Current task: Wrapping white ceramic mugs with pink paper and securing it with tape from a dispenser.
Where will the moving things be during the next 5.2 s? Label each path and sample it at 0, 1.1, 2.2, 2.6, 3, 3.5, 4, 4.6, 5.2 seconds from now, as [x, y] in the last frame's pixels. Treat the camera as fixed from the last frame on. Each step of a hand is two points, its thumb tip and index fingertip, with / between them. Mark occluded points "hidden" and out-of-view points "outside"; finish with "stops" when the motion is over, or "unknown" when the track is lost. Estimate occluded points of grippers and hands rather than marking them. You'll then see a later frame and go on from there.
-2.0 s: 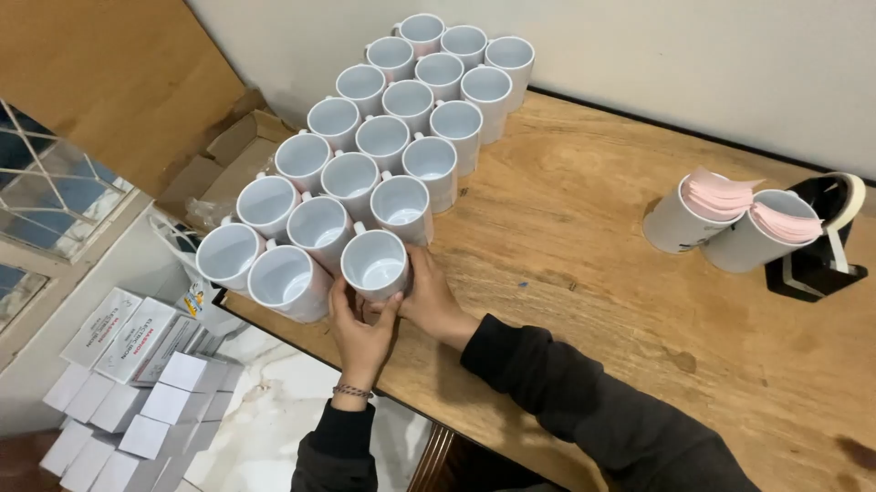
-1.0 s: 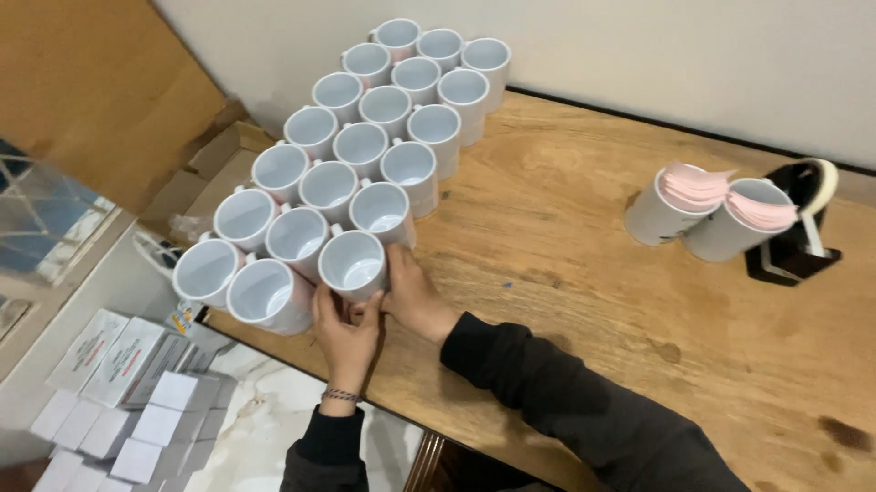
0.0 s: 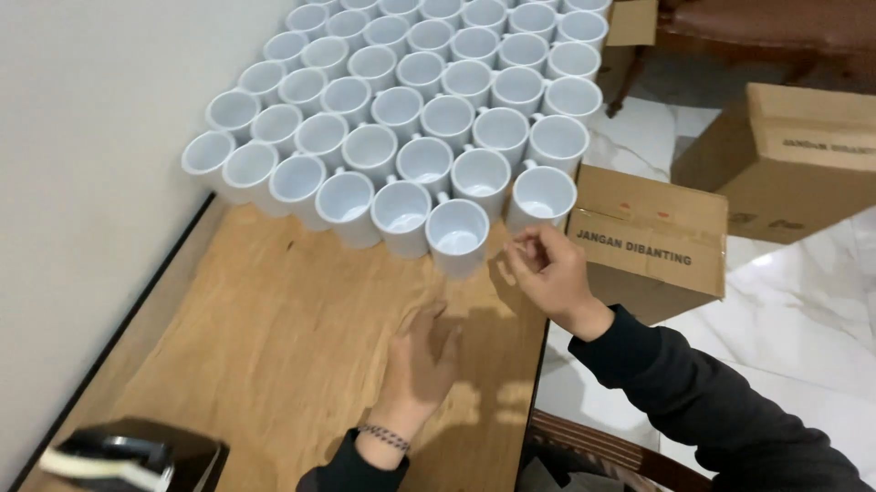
white ceramic mug: [541, 201] [731, 190] [872, 196] [843, 224] [848, 214] [820, 139] [413, 168] [148, 294] [106, 321]
left hand: [455, 328]/[445, 304] [670, 261]/[639, 207] [811, 281]/[785, 264] [795, 314]/[766, 299] [784, 306]/[756, 302] [763, 256]/[738, 270] [469, 251]/[479, 289] [218, 305]/[263, 284] [165, 332]/[209, 305]
right hand: [510, 248]/[521, 250] [615, 254]/[661, 212] [727, 275]/[800, 257] [731, 294]/[792, 279] [729, 286]/[792, 270] [728, 262]/[784, 229] [484, 277]/[503, 228] [269, 329]/[238, 282] [202, 315]/[188, 284]

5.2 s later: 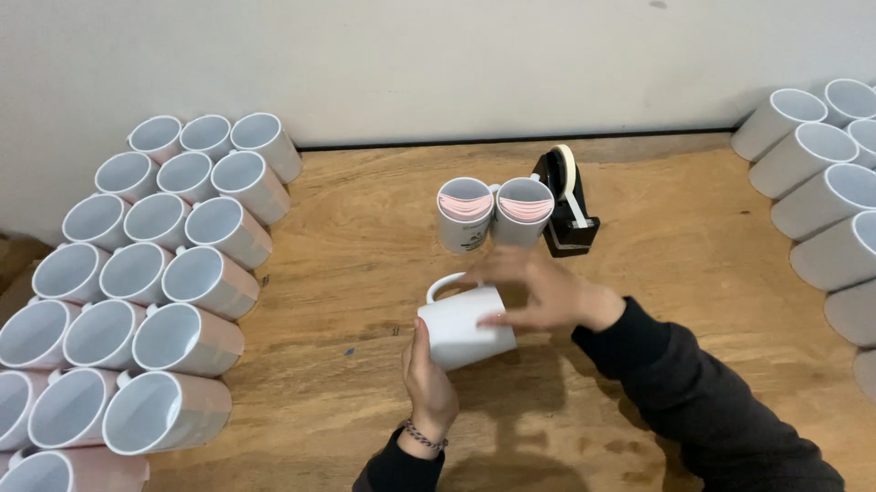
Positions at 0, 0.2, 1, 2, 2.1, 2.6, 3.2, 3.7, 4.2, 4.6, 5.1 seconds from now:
white ceramic mug: [467, 327] [467, 331] [486, 335] [488, 337] stops
pink paper sheet: hidden hidden [475, 206] [473, 185] [471, 187] [475, 191] [474, 194] [473, 201] [473, 202] [472, 199] [516, 196]
left hand: [411, 321]/[443, 301] [412, 328]/[446, 307] [429, 332]/[466, 312] [437, 332]/[470, 313] [436, 334]/[472, 313] [438, 334]/[476, 314] [439, 336]/[477, 319] [440, 339]/[480, 322] [440, 339]/[480, 324] [438, 340]/[481, 325] [432, 348]/[469, 317]
right hand: [480, 326]/[460, 282] [481, 203]/[469, 196] [473, 196]/[477, 207] [473, 166]/[478, 171] [469, 171]/[474, 177] [477, 188]/[486, 191] [481, 192]/[485, 192] [478, 189]/[478, 202] [479, 185]/[500, 205] [493, 201]/[490, 202] [521, 169]/[507, 159]

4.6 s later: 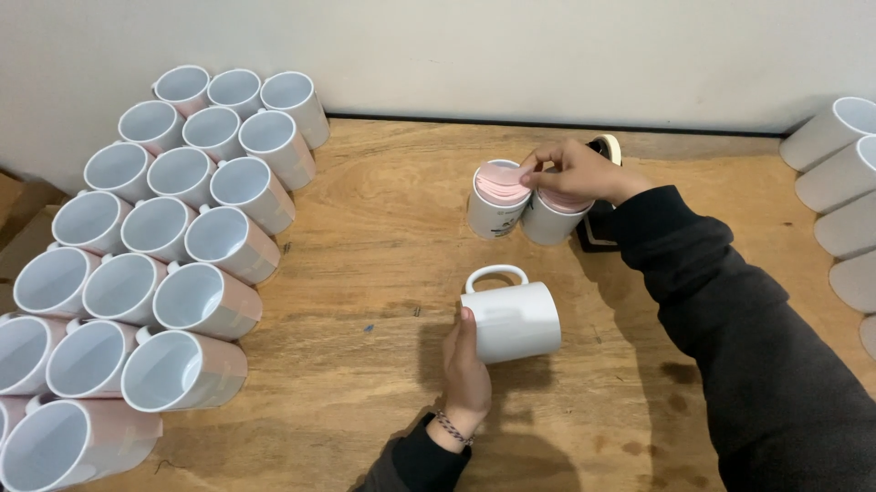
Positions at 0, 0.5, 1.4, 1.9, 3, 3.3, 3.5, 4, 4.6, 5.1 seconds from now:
white ceramic mug: [511, 321] [511, 319] [557, 351] [606, 379] [609, 391] [611, 389] [606, 390] stops
pink paper sheet: [502, 176] [551, 174] [559, 360] [606, 397] [611, 410] [613, 407] [608, 407] stops
left hand: [459, 311]/[501, 303] [451, 319]/[490, 294] [529, 362]/[548, 345] [579, 388]/[597, 376] [601, 407]/[616, 390] [600, 403]/[610, 376] [599, 404]/[604, 376] [591, 410]/[598, 392] [599, 419]/[605, 405] [597, 410]/[605, 389]
right hand: [524, 180]/[520, 181] [561, 146]/[547, 134] [590, 376]/[586, 324] [626, 427]/[644, 380] [632, 432]/[639, 395] [636, 440]/[663, 399] [630, 440]/[651, 394] [631, 441]/[647, 400] stops

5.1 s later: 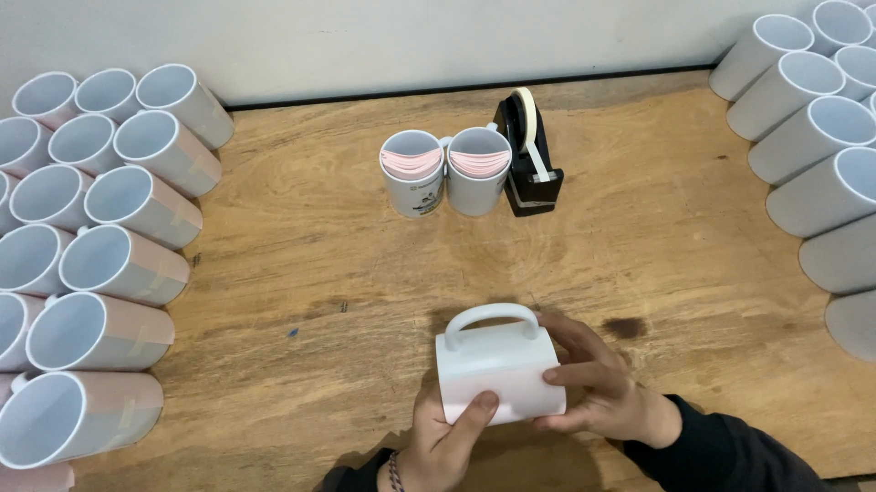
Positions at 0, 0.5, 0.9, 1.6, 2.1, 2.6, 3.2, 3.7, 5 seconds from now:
white ceramic mug: [500, 373] [503, 374] [505, 381] [508, 380] [503, 376] [498, 370] [498, 368] [499, 370] [489, 359]
pink paper sheet: [504, 394] [507, 399] [510, 412] [513, 409] [508, 399] [501, 386] [501, 384] [502, 386] [492, 375]
left hand: [488, 395]/[504, 369] [489, 397]/[513, 370] [492, 411]/[514, 385] [497, 408]/[525, 385] [486, 399]/[506, 366] [478, 375]/[490, 342] [481, 376]/[493, 345] [480, 377]/[495, 343] [469, 364]/[485, 338]
right hand: [538, 425]/[547, 380] [541, 422]/[549, 384] [540, 435]/[559, 396] [546, 435]/[572, 386] [541, 429]/[564, 375] [530, 422]/[545, 351] [540, 420]/[541, 345] [536, 423]/[545, 351] [541, 158]/[541, 168]

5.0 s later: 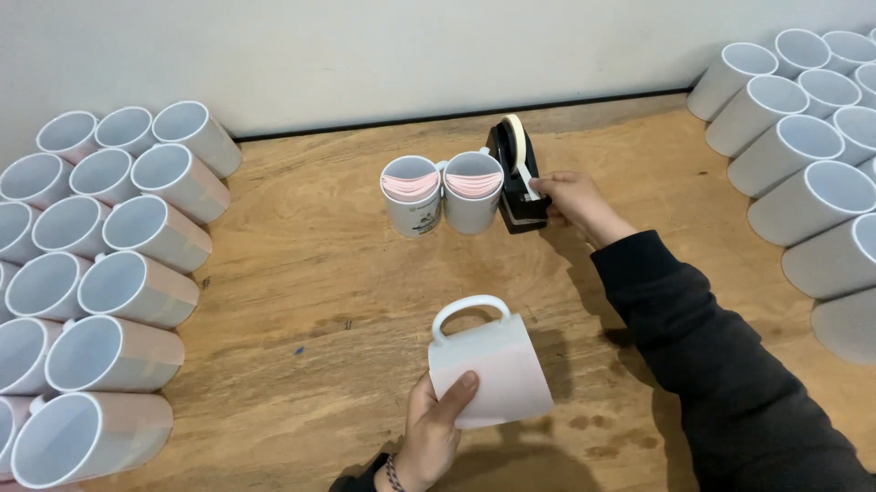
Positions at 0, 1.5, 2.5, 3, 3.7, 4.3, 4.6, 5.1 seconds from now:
white ceramic mug: [489, 370] [496, 382] [500, 393] [497, 396] [498, 394] [499, 394] [500, 391] [499, 385]
pink paper sheet: [493, 385] [501, 401] [505, 414] [502, 417] [503, 419] [502, 423] [502, 404] [499, 395]
small piece of tape: hidden [539, 205] [522, 385] [508, 381] [506, 384] [507, 393] [494, 363] [494, 352]
left hand: [470, 376]/[484, 351] [476, 389]/[493, 358] [488, 406]/[511, 372] [489, 414]/[510, 373] [490, 414]/[512, 384] [491, 422]/[516, 402] [483, 403]/[502, 375] [472, 376]/[488, 349]
right hand: [532, 180]/[533, 190] [539, 202]/[546, 210] [525, 390]/[524, 400] [511, 389]/[509, 390] [510, 390]/[530, 346] [509, 407]/[496, 375] [528, 429]/[527, 359] [542, 439]/[536, 359]

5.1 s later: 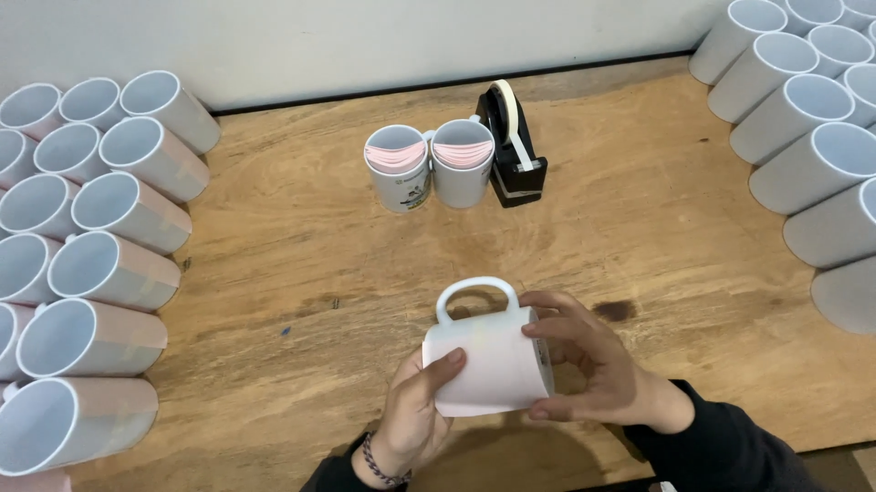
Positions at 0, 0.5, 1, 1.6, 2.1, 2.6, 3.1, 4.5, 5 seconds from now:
white ceramic mug: [487, 361] [486, 358] [496, 334] [498, 337] [498, 340] [493, 337] [463, 323] [454, 315] [446, 307]
pink paper sheet: [487, 370] [486, 364] [496, 328] [498, 334] [498, 338] [493, 333] [460, 311] [450, 303] [444, 301]
small piece of tape: [482, 327] [483, 318] [498, 291] [502, 294] [501, 296] [493, 295] hidden hidden hidden
small piece of tape: hidden hidden hidden hidden hidden hidden hidden [528, 176] [509, 333]
left hand: [459, 352]/[477, 325] [466, 359]/[481, 325] [471, 361]/[476, 320] [472, 367]/[483, 326] [474, 373]/[482, 329] [470, 368]/[478, 326] [439, 348]/[446, 305] [432, 338]/[440, 298] [436, 343]/[436, 306]
right hand: [532, 415]/[525, 333] [531, 399]/[524, 313] [542, 364]/[538, 286] [550, 371]/[545, 293] [551, 378]/[548, 297] [543, 369]/[537, 288] [543, 147]/[541, 148] [530, 177]/[534, 190] [516, 336]/[512, 328]

